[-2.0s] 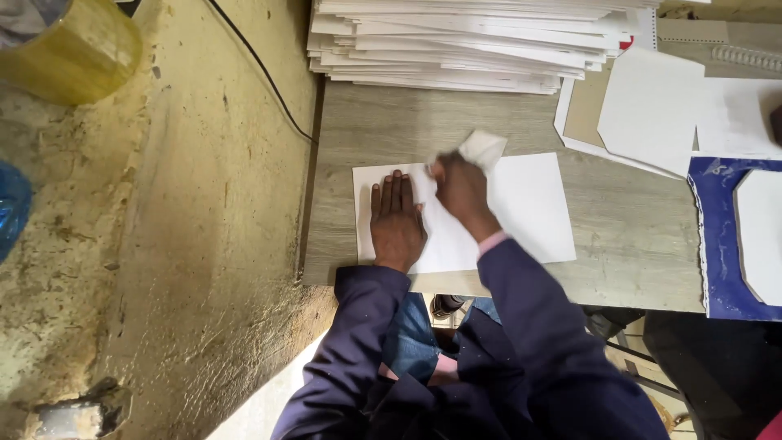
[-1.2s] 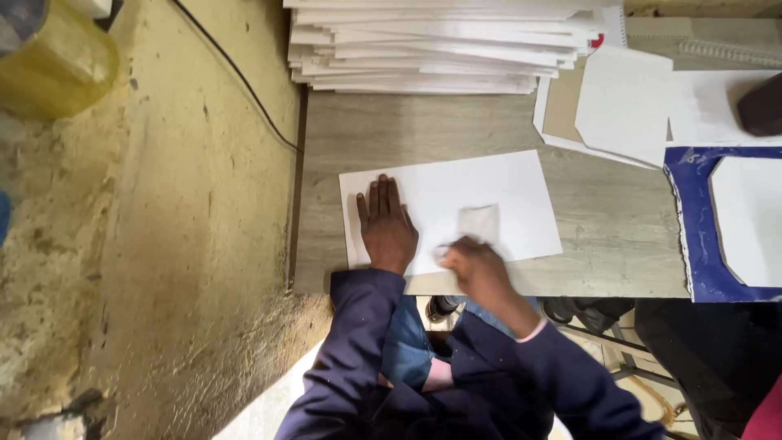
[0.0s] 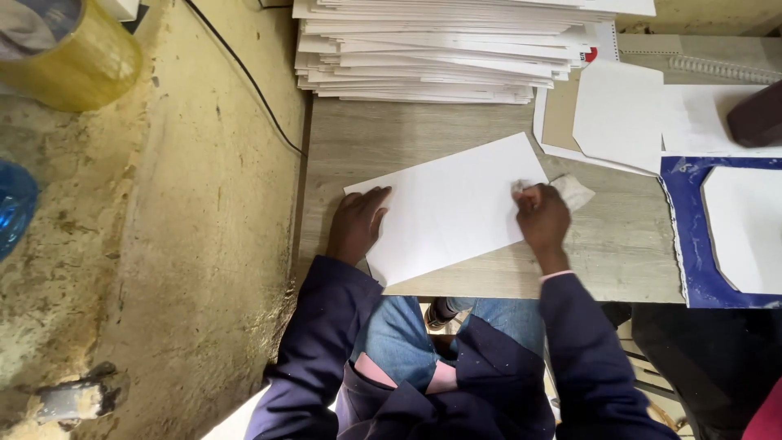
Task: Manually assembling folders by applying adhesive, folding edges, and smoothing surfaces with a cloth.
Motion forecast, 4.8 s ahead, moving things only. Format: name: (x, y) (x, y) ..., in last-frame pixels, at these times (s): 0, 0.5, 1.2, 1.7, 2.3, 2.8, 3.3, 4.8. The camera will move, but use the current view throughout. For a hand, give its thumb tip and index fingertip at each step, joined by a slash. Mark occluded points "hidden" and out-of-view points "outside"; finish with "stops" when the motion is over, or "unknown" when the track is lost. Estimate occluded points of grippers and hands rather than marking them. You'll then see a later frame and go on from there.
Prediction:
white paper-covered folder board: (448, 208) (458, 211) (458, 206) (454, 205) (459, 206) (458, 206) (458, 210) (451, 225)
off-white wiping cloth: (562, 192) (419, 243) (454, 198) (449, 206) (413, 234) (404, 235) (514, 175) (382, 302)
left hand: (385, 209)/(392, 190) (386, 208)/(390, 190) (385, 207)/(391, 192) (382, 206)/(387, 190) (385, 206)/(391, 192) (382, 209)/(388, 193) (361, 206)/(353, 185) (377, 298)/(396, 262)
right hand: (517, 196)/(524, 199) (388, 277)/(388, 283) (417, 226)/(418, 226) (417, 236)/(411, 237) (392, 272)/(383, 275) (377, 278)/(377, 283) (479, 190)/(482, 187) (381, 296)/(377, 295)

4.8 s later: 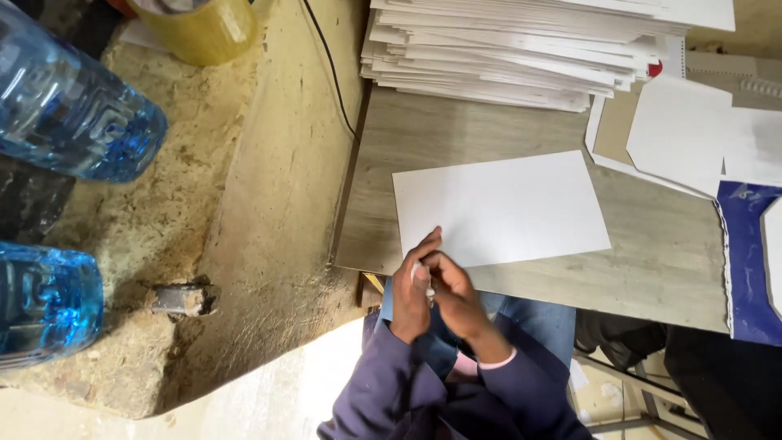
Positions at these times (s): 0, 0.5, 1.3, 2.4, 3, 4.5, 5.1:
white paper-covered folder board: (501, 213) (501, 213) (496, 201) (709, 203) outside outside outside
off-white wiping cloth: (423, 279) (443, 206) (401, 241) (388, 234) (393, 234) (429, 158) (433, 179)
white folder cover with brown cardboard panels: (666, 132) (666, 132) (666, 132) (666, 132) (666, 132) (679, 121) (659, 158)
left hand: (422, 270)/(441, 242) (451, 300)/(464, 269) (394, 261)/(396, 236) (363, 224)/(363, 210) (370, 222)/(367, 209) (456, 185)/(458, 181) (450, 183)/(445, 184)
right hand: (420, 274)/(416, 273) (445, 198)/(452, 214) (406, 247)/(411, 255) (768, 227)/(756, 258) outside (692, 142)/(742, 150) (685, 200)/(683, 216)

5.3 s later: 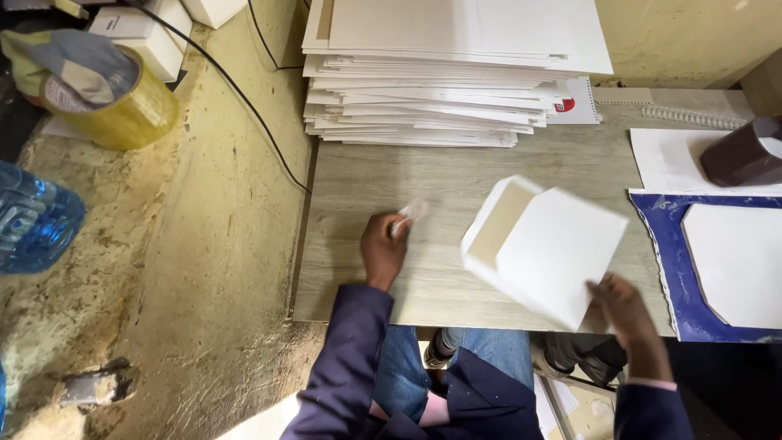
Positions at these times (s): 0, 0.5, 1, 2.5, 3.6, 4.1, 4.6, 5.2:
off-white wiping cloth: (408, 215) (460, 167) (460, 167) (460, 167) (460, 167) (460, 167) (460, 167) (494, 225)
white folder cover with brown cardboard panels: (546, 251) (489, 310) (450, 313) (432, 270) stops
left hand: (409, 219)/(405, 216) (428, 359)/(404, 356) (421, 329)/(423, 306) (389, 216)/(387, 209) (420, 240)/(425, 221) (395, 230)/(393, 224) (385, 230)/(382, 209) (373, 225)/(375, 227)
right hand: (592, 281)/(587, 295) (550, 311)/(538, 294) (516, 298)/(503, 277) (446, 233)/(458, 213) (430, 243)/(445, 223) (436, 239)/(461, 223) (458, 246)/(484, 240) (490, 235)/(494, 231)

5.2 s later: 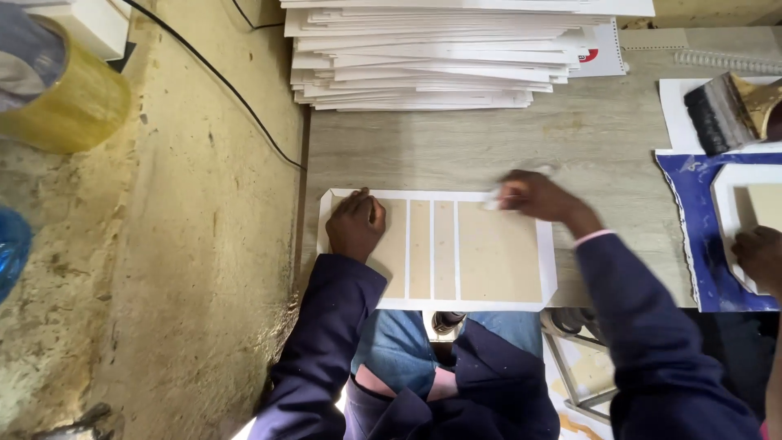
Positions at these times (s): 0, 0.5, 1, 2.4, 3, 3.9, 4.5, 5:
off-white wiping cloth: (503, 193) (431, 170) (361, 156) (433, 124) (433, 124) (433, 124) (433, 124) (415, 146)
white folder cover with brown cardboard panels: (436, 249) (435, 252) (431, 250) (495, 224) (445, 241) stops
left hand: (372, 200)/(374, 203) (373, 208)/(373, 201) (406, 270)/(393, 301) (380, 217)/(378, 215) (415, 200)/(420, 189) (429, 216)/(422, 191) (392, 211)/(385, 195) (388, 212)/(379, 195)
right hand: (499, 204)/(502, 199) (427, 186)/(429, 181) (363, 177)/(372, 145) (591, 145)/(588, 123) (439, 203)/(456, 167) (457, 214)/(483, 187) (481, 207)/(507, 184) (414, 167)/(412, 159)

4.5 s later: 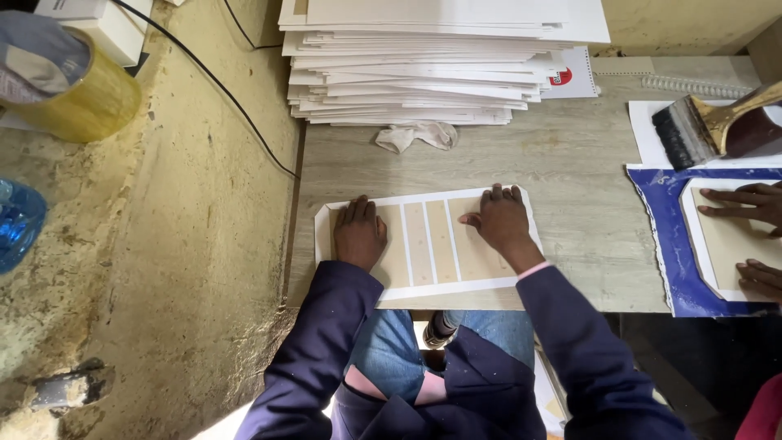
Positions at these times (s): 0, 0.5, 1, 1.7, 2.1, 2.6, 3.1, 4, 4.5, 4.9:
off-white wiping cloth: (415, 137) (400, 155) (485, 182) (370, 154) (385, 140) stops
white folder cover with brown cardboard panels: (430, 244) (431, 243) (431, 243) (432, 243) (438, 313) (457, 300) (430, 280) stops
left hand: (378, 215)/(372, 201) (374, 216)/(366, 200) (372, 217)/(366, 201) (399, 257)/(388, 273) (349, 295)/(342, 289) (373, 215)/(378, 220) (370, 181)/(373, 180) (367, 194)/(369, 192) (369, 189)/(371, 185) (382, 207)/(385, 197)
right hand: (463, 214)/(488, 193) (401, 176)/(398, 168) (481, 192)/(490, 183) (362, 173)/(364, 163) (439, 228)/(456, 239) (471, 184)/(473, 182) (481, 176)/(477, 175) (481, 181)/(474, 183) (466, 180)/(459, 177) (395, 208)/(403, 174)

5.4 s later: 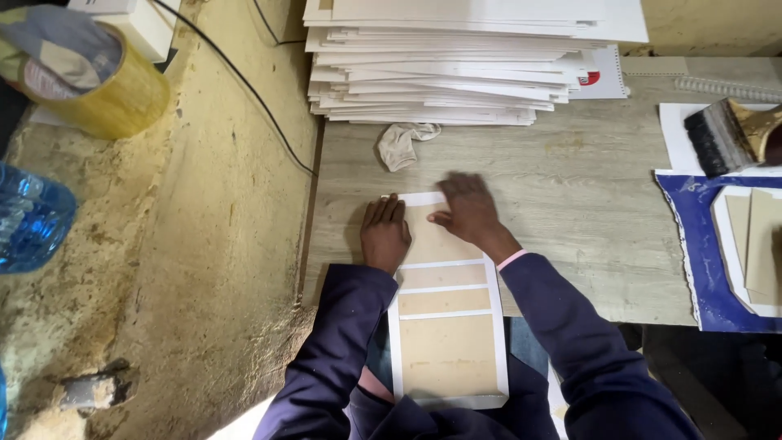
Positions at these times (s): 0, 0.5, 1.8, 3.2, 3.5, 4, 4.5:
white folder cover with brown cardboard panels: (444, 290) (444, 291) (427, 235) (413, 296) stops
left hand: (401, 216)/(403, 202) (402, 215)/(401, 197) (350, 219)/(342, 207) (348, 207)/(346, 201) (351, 208)/(347, 201) (349, 216)/(352, 204) (352, 205)/(361, 196)
right hand: (429, 216)/(445, 191) (428, 178)/(427, 174) (527, 247)/(538, 234) (467, 195)/(463, 192) (470, 194)/(463, 198) (477, 195)/(471, 199) (473, 189)/(464, 199)

